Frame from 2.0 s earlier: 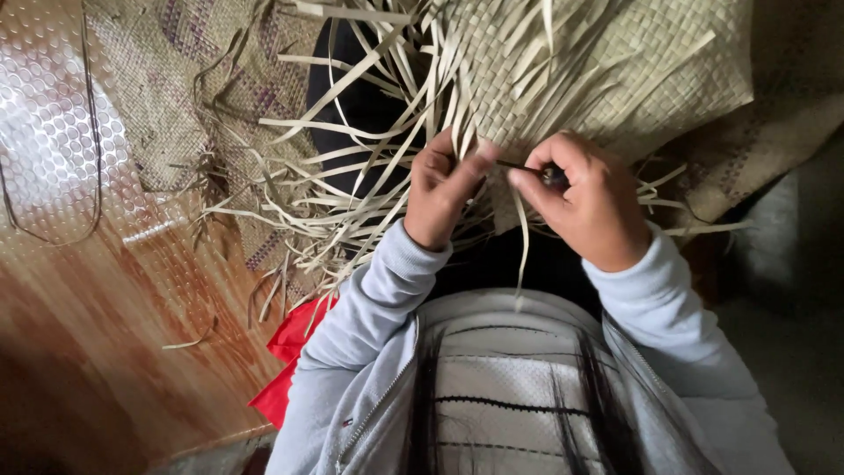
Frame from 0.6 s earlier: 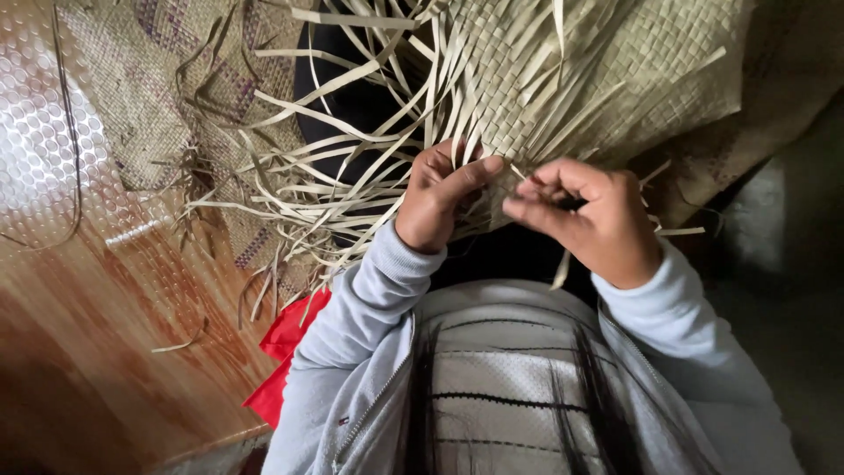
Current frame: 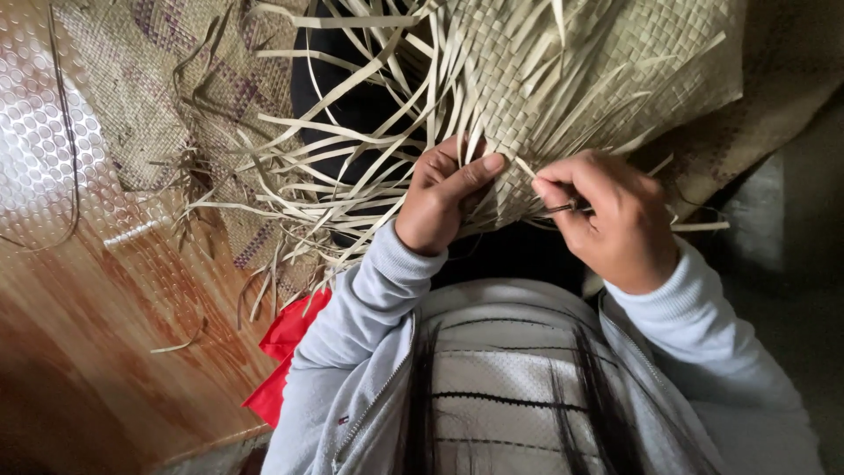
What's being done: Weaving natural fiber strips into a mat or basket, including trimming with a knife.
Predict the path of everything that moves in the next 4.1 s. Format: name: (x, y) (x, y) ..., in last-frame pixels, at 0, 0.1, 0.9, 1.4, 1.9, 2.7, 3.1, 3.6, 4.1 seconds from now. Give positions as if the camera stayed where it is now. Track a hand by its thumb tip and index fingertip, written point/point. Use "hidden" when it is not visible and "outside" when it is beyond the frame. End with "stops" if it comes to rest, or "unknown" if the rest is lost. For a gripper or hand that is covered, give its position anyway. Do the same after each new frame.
partly woven fiber basket: (564, 79) (563, 80) (567, 80) (576, 75) (564, 84) (549, 88) (540, 93) (510, 100) (428, 144)
thin dark weaving tool: (575, 206) (579, 201) (569, 207) (585, 202) (590, 178) hidden hidden (588, 198) (552, 158)
left hand: (504, 162)/(491, 175) (515, 167)/(501, 176) (508, 180)/(513, 173) (523, 174)/(508, 178) (477, 152)/(476, 164) (494, 168)/(478, 179) (513, 184)/(473, 188) (465, 189)/(434, 196) (353, 170)/(354, 170)
right hand: (545, 175)/(541, 176) (530, 178)/(537, 174) (538, 186)/(533, 205) (529, 177)/(527, 175) (532, 172)/(548, 176) (500, 202)/(500, 208) (495, 216)/(495, 227) (523, 196)/(529, 160) (489, 139)/(503, 143)

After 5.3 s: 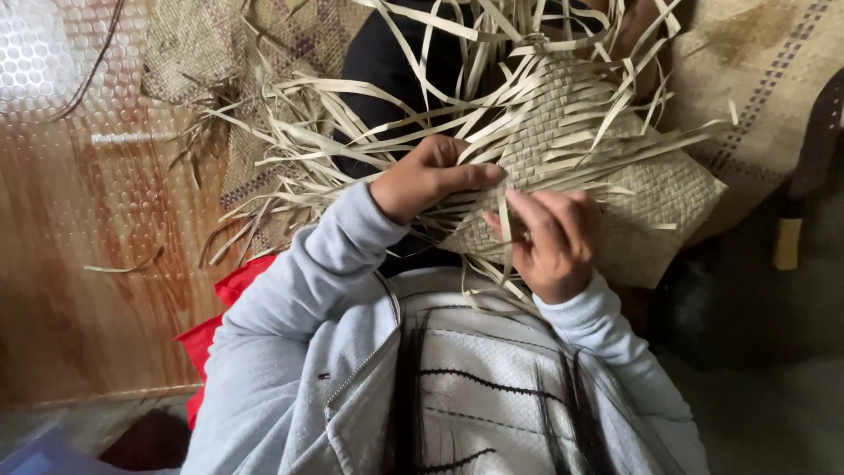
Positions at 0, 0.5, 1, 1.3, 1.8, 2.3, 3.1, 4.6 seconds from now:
partly woven fiber basket: (580, 165) (567, 160) (569, 159) (563, 155) (566, 156) (559, 156) (570, 155) (577, 138)
thin dark weaving tool: (530, 237) (534, 238) (521, 248) (522, 243) (519, 252) (524, 274) (482, 270) (535, 241)
left hand: (501, 177)/(459, 206) (497, 185)/(460, 202) (497, 194)/(468, 202) (492, 215)/(472, 209) (489, 191)/(460, 200) (506, 182)/(473, 192) (500, 213)/(482, 203) (506, 207)/(480, 206)
right hand: (497, 212)/(507, 194) (498, 197)/(510, 194) (470, 222)/(470, 221) (475, 228)/(472, 224) (502, 211)/(498, 200) (499, 233)/(498, 231) (457, 234)/(451, 221) (505, 217)/(521, 225)

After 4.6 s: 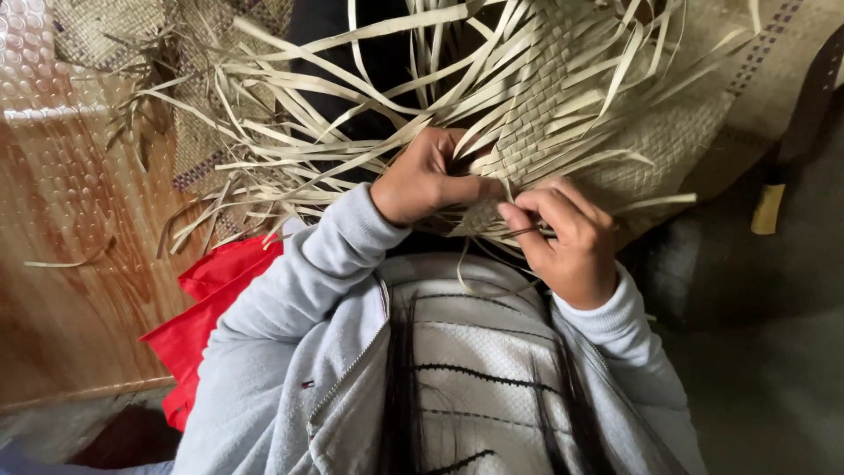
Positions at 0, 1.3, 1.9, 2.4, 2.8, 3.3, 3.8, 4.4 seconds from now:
partly woven fiber basket: (587, 112) (602, 124) (601, 126) (599, 127) (602, 129) (607, 133) stops
thin dark weaving tool: (534, 230) (536, 206) (531, 203) stops
left hand: (503, 193)/(474, 193) (498, 191)/(501, 181) (500, 175)/(495, 184) (494, 166)/(493, 176) (501, 169)/(493, 180) (465, 183)/(467, 163) (488, 191)/(503, 179) (477, 245)/(462, 238)
right hand: (501, 203)/(519, 211) (542, 228)/(541, 185) (557, 232)/(540, 188) (551, 224)/(541, 187) (548, 228)/(540, 189) (522, 215)/(530, 182) (529, 216)/(533, 189) (528, 207)/(524, 184)

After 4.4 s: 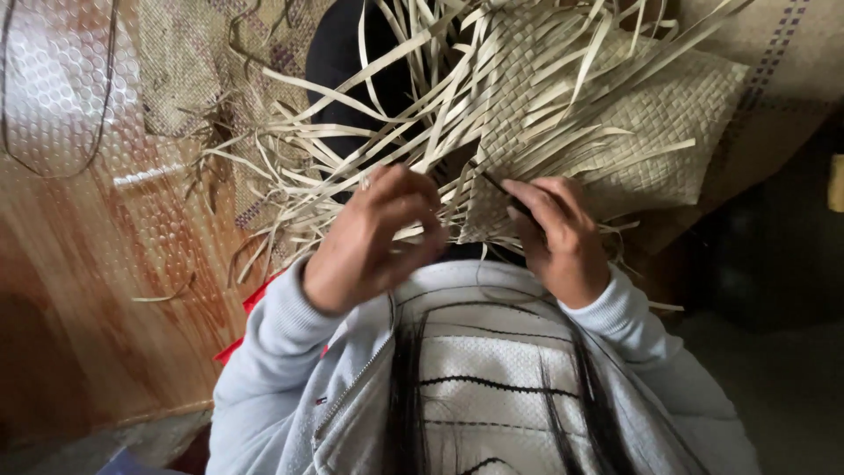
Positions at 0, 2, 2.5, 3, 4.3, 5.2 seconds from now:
partly woven fiber basket: (583, 121) (609, 133) (598, 135) (592, 138) (581, 213) (569, 131)
thin dark weaving tool: (520, 206) (531, 226) stops
knife with yellow handle: (837, 165) hidden hidden hidden outside (749, 77)
left hand: (448, 243)/(437, 239) (440, 213)/(459, 207) (439, 209)/(463, 212) (441, 212)/(464, 202) (503, 94)/(529, 107) (643, 132)/(620, 137)
right hand: (516, 205)/(506, 182) outside/(702, 466) unknown

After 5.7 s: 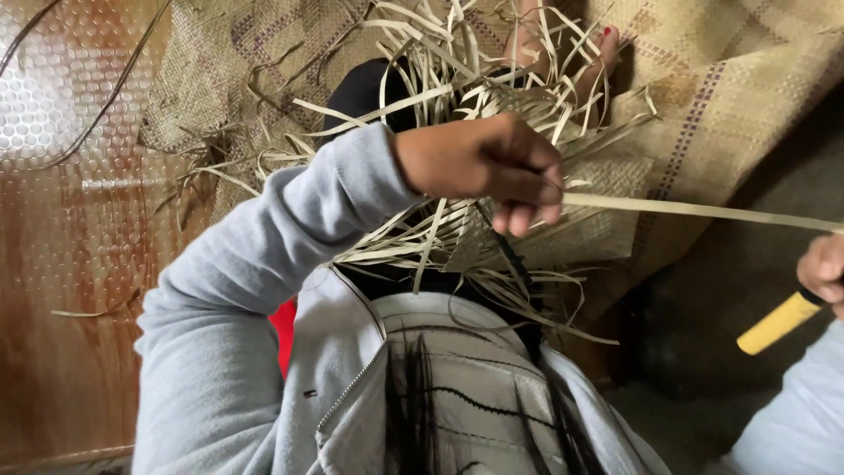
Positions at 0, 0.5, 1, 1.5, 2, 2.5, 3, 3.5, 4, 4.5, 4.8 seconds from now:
partly woven fiber basket: (541, 205) (541, 205) (541, 205) (541, 205) (541, 205) (541, 205) (541, 205) (541, 205) (541, 205) (541, 205) (614, 183)
knife with yellow handle: (777, 200) (821, 214) (642, 212) (615, 232) (605, 244) (602, 256) (588, 269) (716, 179) (712, 241) (726, 269) (726, 269)
pale fiber strip offcut: hidden hidden hidden hidden hidden hidden (643, 348) (667, 301) (690, 295) (736, 285) (736, 285)
left hand: (546, 202)/(542, 219) (571, 239)/(574, 248) (580, 232)/(587, 245) (579, 238)/(578, 238) (583, 258)/(584, 254) (564, 231)/(555, 234) (557, 245)/(561, 245) (538, 222)/(541, 233) (482, 265)/(486, 271) (504, 195)/(515, 183) (486, 221)/(504, 219)

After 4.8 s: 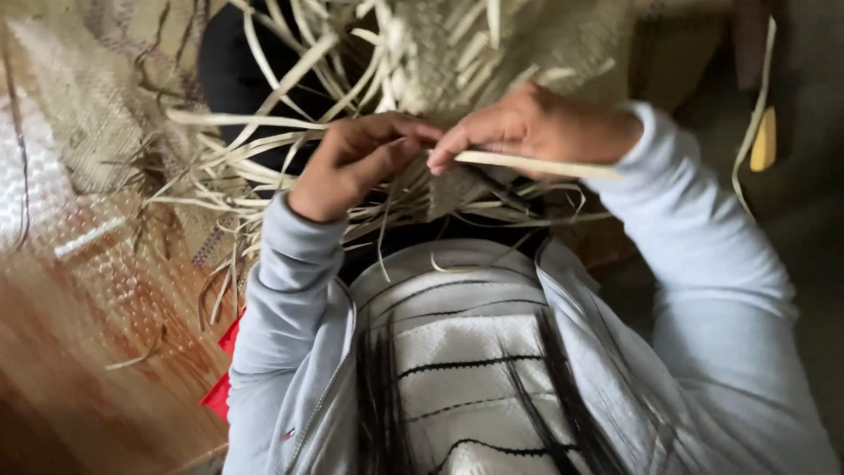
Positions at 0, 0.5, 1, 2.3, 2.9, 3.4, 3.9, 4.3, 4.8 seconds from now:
partly woven fiber basket: (494, 73) (514, 58) (477, 53) (484, 69) (484, 64) (424, 62) (458, 94) (430, 137) (442, 77)
thin dark weaving tool: (504, 193) (504, 193) (504, 193) (504, 193) (504, 193) (504, 193) (443, 161) (424, 169) (412, 164)
left hand: (409, 154)/(431, 140) (396, 108)/(402, 91) (382, 85)/(380, 79) (401, 129)/(398, 107) (394, 132)/(382, 116) (381, 132)/(349, 93) (378, 158)/(381, 152) (369, 205)/(389, 208) (371, 135)/(379, 133)
right hand: (469, 160)/(441, 161) (432, 117)/(435, 114) (451, 125)/(453, 134) (510, 168)/(514, 171) (495, 180)/(505, 168) (526, 187)/(525, 172) (449, 156)/(452, 133) (442, 158)/(424, 134) (425, 154)/(413, 136)

